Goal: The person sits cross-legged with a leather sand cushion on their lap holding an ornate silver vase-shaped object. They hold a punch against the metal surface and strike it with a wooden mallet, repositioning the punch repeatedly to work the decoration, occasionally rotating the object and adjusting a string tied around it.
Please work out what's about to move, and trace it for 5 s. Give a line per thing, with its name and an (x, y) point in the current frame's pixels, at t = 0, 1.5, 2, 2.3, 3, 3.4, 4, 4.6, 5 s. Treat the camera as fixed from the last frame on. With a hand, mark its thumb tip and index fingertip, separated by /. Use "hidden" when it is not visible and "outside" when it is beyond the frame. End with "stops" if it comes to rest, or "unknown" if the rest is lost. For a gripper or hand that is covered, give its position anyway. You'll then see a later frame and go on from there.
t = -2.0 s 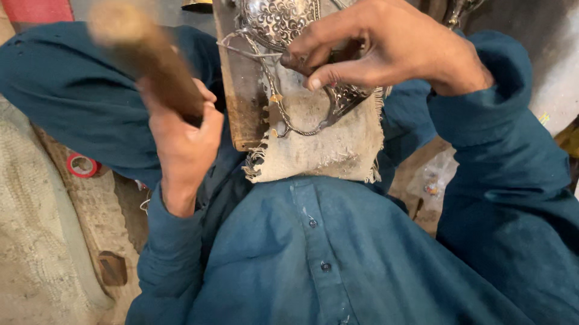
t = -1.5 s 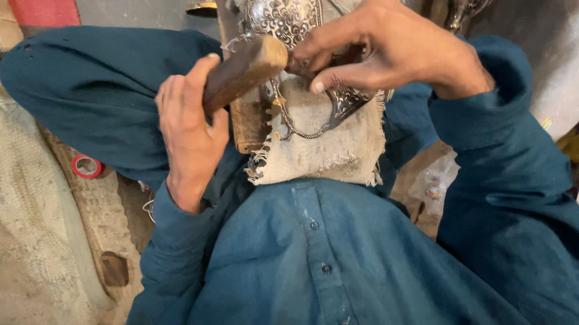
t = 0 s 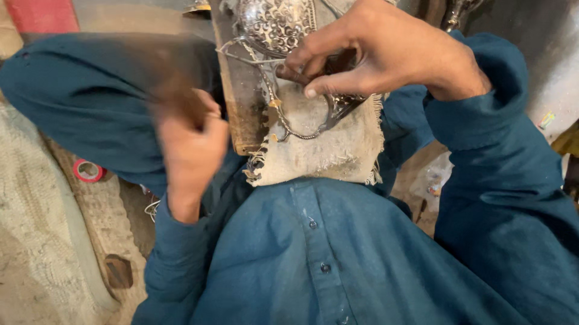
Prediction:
wooden mallet stick: (176, 86) (211, 159) stops
dark metal punch: (289, 73) (383, 150) (356, 155) (359, 156) (400, 50) (398, 63) (378, 119) (388, 124) (397, 90)
ornate silver vase: (276, 25) outside outside outside stops
ornate silver vase: hidden hidden hidden hidden outside outside (195, 16) outside (302, 30)
thin string loop: (258, 61) (306, 98) (282, 99) (286, 99) (285, 85) (289, 91) (298, 89) (332, 87) (349, 52)
left hand: (218, 117)/(199, 71) (249, 39)/outside outside outside outside outside (186, 72)/outside (262, 6)/(332, 59) (252, 41)/(318, 99)
right hand: (314, 91)/(293, 63) (346, 134)/(366, 132) (332, 125)/(350, 135) (337, 121)/(351, 121) outside/(381, 18) (391, 14)/(386, 35) (347, 105)/(369, 105) (354, 101)/(384, 98) (376, 75)/(403, 60)

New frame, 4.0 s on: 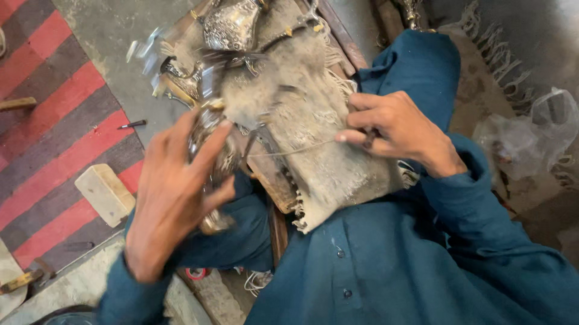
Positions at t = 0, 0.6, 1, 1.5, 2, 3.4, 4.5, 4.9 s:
wooden mallet stick: (279, 230) (279, 230) (279, 230) (279, 230) (289, 242) (264, 138) (268, 125) (250, 132)
dark metal punch: (369, 139) (370, 143) (365, 115) (367, 112) (386, 96) (325, 144) stops
ornate silver vase: (212, 153) (253, 100) (279, 116) (275, 132) stops
thin string loop: (299, 150) (313, 139) (313, 111) (304, 128) (280, 146) stops
left hand: (223, 180)/(221, 120) (247, 121)/(304, 124) (254, 138)/(315, 149) (273, 187)/(279, 168) (278, 208)/(268, 188) (232, 181)/(228, 144) (226, 162)/(226, 120) (232, 161)/(223, 111)
right hand: (338, 142)/(356, 132) (334, 141)/(355, 128) (343, 115)/(356, 95) (341, 122)/(339, 93) (388, 111)/(387, 102) (324, 162)/(324, 132) (325, 159)/(330, 133) (323, 160)/(329, 135)

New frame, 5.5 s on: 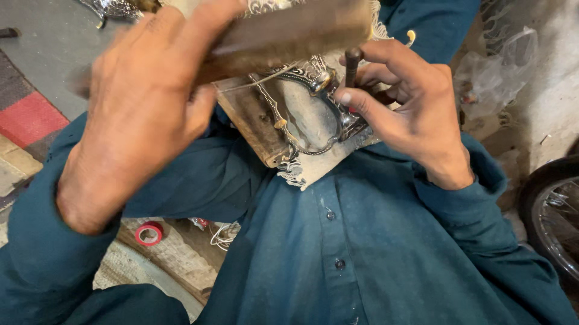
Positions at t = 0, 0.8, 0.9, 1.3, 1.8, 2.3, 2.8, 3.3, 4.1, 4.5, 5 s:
wooden mallet stick: (267, 41) (271, 22) (262, 42) (247, 18) (260, 20) outside outside (287, 11) outside outside outside
dark metal punch: (350, 70) (350, 69) (350, 70) (368, 57) (365, 60) (367, 61) (371, 59) (365, 64) (365, 60) (365, 59) (385, 54)
left hand: (210, 87)/(228, 13) (210, 74)/outside (201, 70)/outside (187, 74)/outside (210, 94)/(225, 0) (220, 51)/outside (209, 33)/outside (217, 52)/outside (233, 48)/outside (228, 36)/outside (182, 37)/outside
right hand: (343, 95)/(356, 56) (343, 93)/(355, 51) (343, 93)/(354, 48) (355, 82)/(359, 44) (359, 81)/(366, 43) (354, 87)/(366, 46) (358, 79)/(369, 48) (357, 80)/(371, 44) (355, 83)/(363, 44) (356, 83)/(365, 46) (379, 70)/(384, 40)

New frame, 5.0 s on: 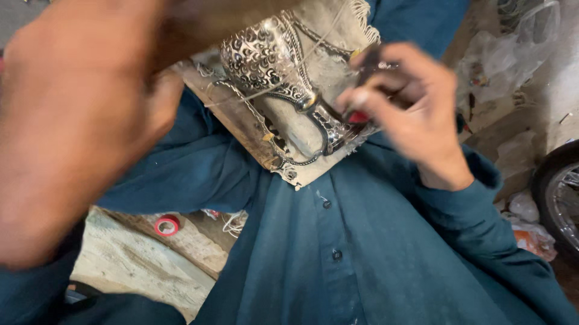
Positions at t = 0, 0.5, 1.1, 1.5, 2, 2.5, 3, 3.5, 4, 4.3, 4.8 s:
wooden mallet stick: (208, 23) (127, 185) (217, 139) (230, 139) (236, 140) (223, 132) (227, 135) (189, 148) (235, 126) (185, 134) (171, 146)
dark metal punch: (365, 72) (309, 98) (288, 116) (287, 118) (285, 115) (284, 122) (285, 124) (288, 124) (289, 126) (288, 122) (281, 131)
left hand: (166, 77)/(168, 13) (229, 150)/(179, 148) (247, 169)/(217, 156) (245, 174)/(218, 156) (235, 175)/(203, 154) (227, 170)/(199, 148) (223, 167)/(196, 144) (227, 164)/(188, 139) (220, 165)/(185, 137) (224, 158)/(181, 138) (231, 164)/(183, 148)
right hand: (360, 89)/(364, 59) (322, 123)/(303, 85) (312, 132)/(281, 104) (315, 131)/(282, 105) (316, 129)/(282, 102) (311, 135)/(278, 111) (312, 136)/(277, 111) (312, 137)/(277, 113) (313, 137)/(277, 115) (312, 133)/(279, 109) (302, 140)/(270, 119)

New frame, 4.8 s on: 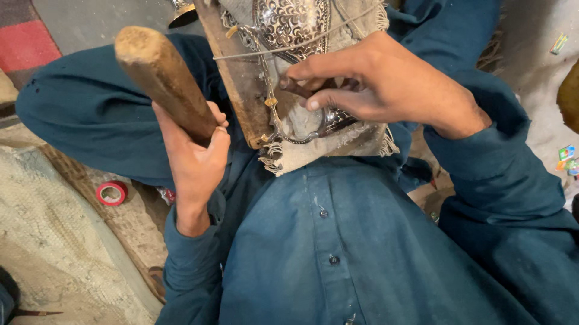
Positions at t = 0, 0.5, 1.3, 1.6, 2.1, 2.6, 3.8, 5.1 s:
wooden mallet stick: (170, 83) (234, 94) (150, 105) (206, 100) (212, 88) (236, 79) (239, 78) (193, 86)
dark metal punch: (295, 88) (321, 75) (298, 73) (300, 73) (299, 73) (299, 74) (303, 74) (329, 46)
left hand: (223, 126)/(181, 90) (214, 131)/(203, 86) (222, 142)/(190, 118) (215, 142)/(190, 111) (218, 128)/(193, 86) (212, 116)/(185, 74) (208, 118)/(196, 71) (207, 122)/(185, 87)
right hand: (311, 106)/(289, 72) (331, 92)/(312, 56) (315, 94)/(294, 61) (318, 96)/(297, 61) (316, 96)/(300, 62) (313, 96)/(293, 63) (317, 97)/(297, 66) (328, 71)/(320, 37)

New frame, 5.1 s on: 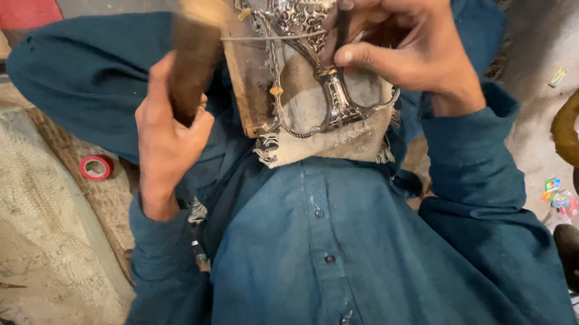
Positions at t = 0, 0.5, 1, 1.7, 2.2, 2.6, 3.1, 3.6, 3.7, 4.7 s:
wooden mallet stick: (194, 59) (123, 110) (210, 69) (183, 68) (178, 68) (177, 65) (238, 57) (166, 50) (237, 58) (204, 22)
dark metal punch: (342, 32) (301, 56) (302, 55) (305, 52) (302, 52) (302, 52) (302, 52) (302, 53) (304, 54) (385, 56)
left hand: (204, 100)/(185, 59) (228, 120)/(182, 84) (220, 113)/(195, 72) (198, 100)/(170, 60) (208, 100)/(173, 58) (207, 95)/(179, 44) (202, 90)/(178, 45) (205, 89)/(178, 39) (202, 91)/(181, 39) (216, 75)/(199, 28)
right hand: (337, 58)/(334, 21) (320, 78)/(302, 39) (320, 80)/(301, 38) (321, 76)/(307, 33) (322, 79)/(307, 36) (318, 78)/(303, 31) (314, 80)/(299, 34) (316, 75)/(303, 37) (318, 75)/(301, 36) (371, 72)/(390, 42)

